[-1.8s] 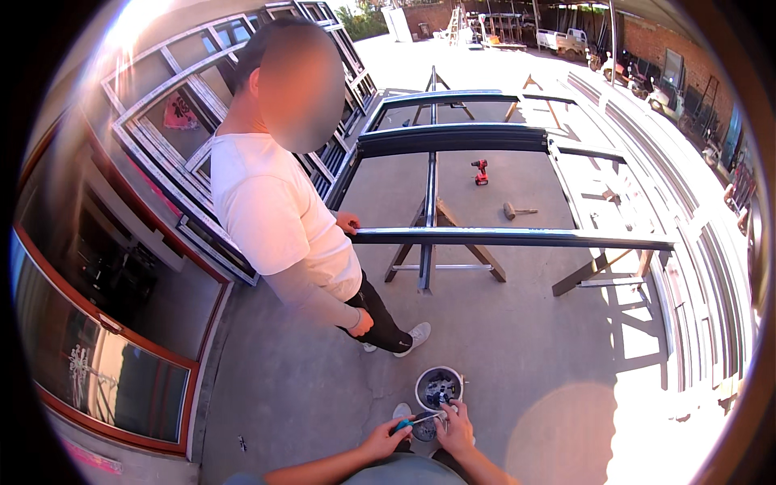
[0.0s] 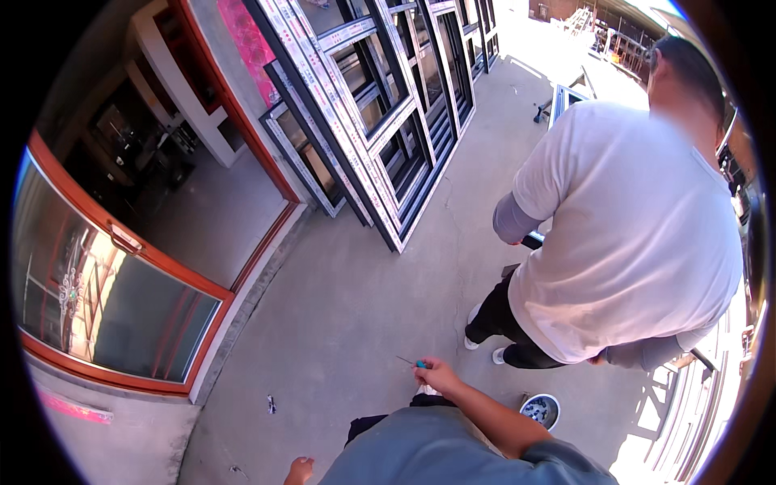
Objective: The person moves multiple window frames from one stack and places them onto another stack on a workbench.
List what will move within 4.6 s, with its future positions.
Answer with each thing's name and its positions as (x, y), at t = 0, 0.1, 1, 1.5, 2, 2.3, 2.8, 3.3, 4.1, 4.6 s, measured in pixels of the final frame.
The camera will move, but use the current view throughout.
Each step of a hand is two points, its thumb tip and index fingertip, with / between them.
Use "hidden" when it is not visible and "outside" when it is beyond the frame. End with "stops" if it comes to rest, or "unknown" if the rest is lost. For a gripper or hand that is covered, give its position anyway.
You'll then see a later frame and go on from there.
teal-handled screwdriver: (415, 363) (414, 347) (452, 232) (488, 209) (529, 166) (558, 164) (583, 144) (586, 145) (581, 151) (579, 156)
black aluminium window sash with white printed tape: (621, 158) (621, 158) (621, 158) (621, 158) (621, 158) (621, 158) (621, 158) (613, 167) (609, 150) (607, 120)
left hand: (313, 454)/(312, 450) (303, 442)/(306, 440) (356, 216)/(354, 217) (408, 184)/(406, 185) (459, 140)/(459, 142) (465, 131)/(464, 133) (524, 99)/(524, 100) (563, 96)/(560, 98) (582, 64)/(578, 73) (575, 26)/(586, 38)
right hand: (416, 369)/(415, 369) (411, 353)/(411, 353) (447, 229)/(448, 236) (484, 210)/(484, 213) (525, 163)/(525, 167) (553, 160)/(553, 163) (577, 140)/(580, 144) (580, 140)/(585, 143) (581, 142)/(580, 155) (583, 147)/(578, 159)

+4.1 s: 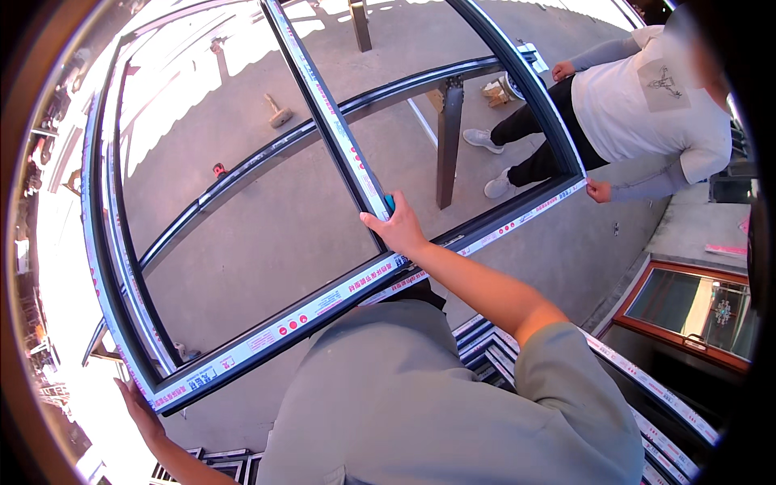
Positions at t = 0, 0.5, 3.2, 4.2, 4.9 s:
teal-handled screwdriver: (389, 201) (393, 201) (428, 236) (437, 240) (433, 249)
black aluminium window sash with white printed tape: (224, 188) (233, 197) (270, 96) (338, 113) (348, 112)
right hand: (366, 216)/(388, 201) (374, 204)/(385, 203) (434, 271)/(438, 250) (446, 245)/(432, 244) (444, 256)/(427, 250)

